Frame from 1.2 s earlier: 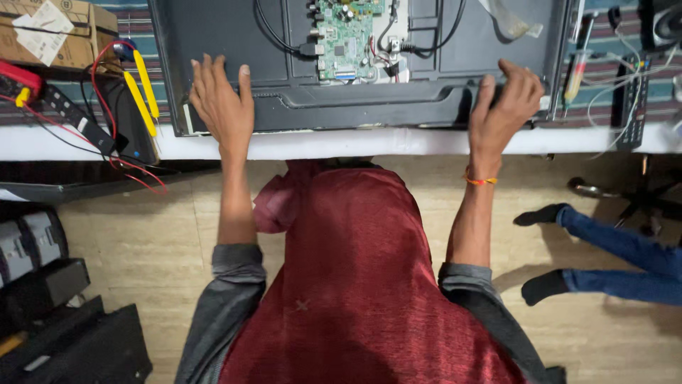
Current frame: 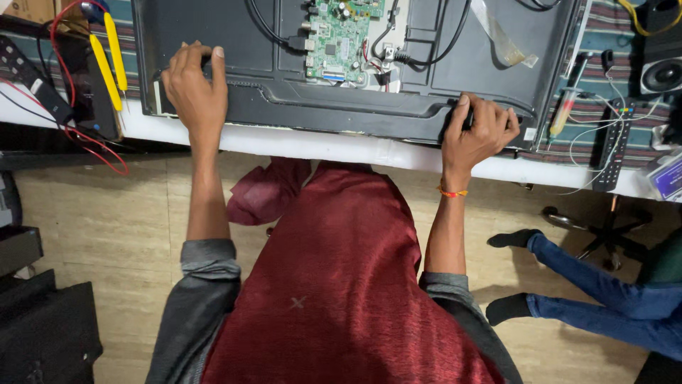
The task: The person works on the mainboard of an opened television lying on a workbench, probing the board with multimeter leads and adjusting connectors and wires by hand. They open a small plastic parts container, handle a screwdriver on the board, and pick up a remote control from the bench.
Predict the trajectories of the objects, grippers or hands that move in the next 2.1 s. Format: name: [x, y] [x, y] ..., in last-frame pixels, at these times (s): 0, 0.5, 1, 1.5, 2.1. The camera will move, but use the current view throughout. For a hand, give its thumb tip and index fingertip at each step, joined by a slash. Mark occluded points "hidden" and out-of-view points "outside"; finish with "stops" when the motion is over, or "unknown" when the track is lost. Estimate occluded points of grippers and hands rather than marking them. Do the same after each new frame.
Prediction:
left hand: [218, 52]/[208, 51] [216, 53]/[210, 54] [213, 52]/[209, 55] [206, 55]/[202, 54] [137, 82]/[137, 86]
right hand: [464, 97]/[463, 99] [464, 96]/[463, 98] [464, 96]/[464, 98] [460, 100]/[461, 97] [547, 153]/[560, 145]

